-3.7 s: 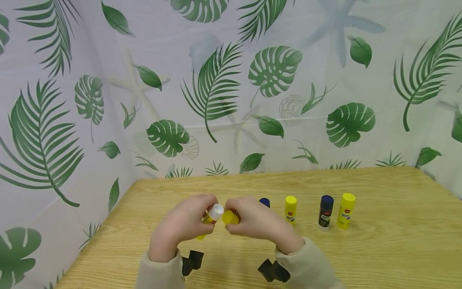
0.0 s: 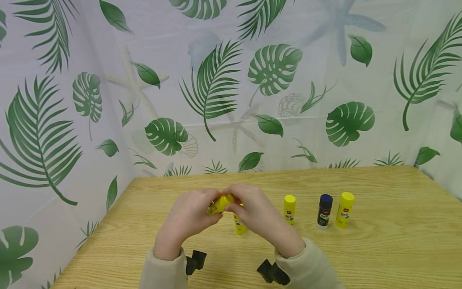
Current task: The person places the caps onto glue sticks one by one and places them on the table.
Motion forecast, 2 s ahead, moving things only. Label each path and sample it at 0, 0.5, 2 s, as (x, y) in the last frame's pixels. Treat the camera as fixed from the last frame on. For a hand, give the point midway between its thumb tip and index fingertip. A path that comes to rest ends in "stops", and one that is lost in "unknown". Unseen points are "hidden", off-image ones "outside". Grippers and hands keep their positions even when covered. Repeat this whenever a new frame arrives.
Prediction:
yellow glue stick: (214, 209) (214, 208) (214, 225)
yellow glue stick cap: (226, 201) (226, 199) (211, 209)
left hand: (229, 203) (229, 203) (222, 209)
right hand: (230, 197) (229, 197) (251, 199)

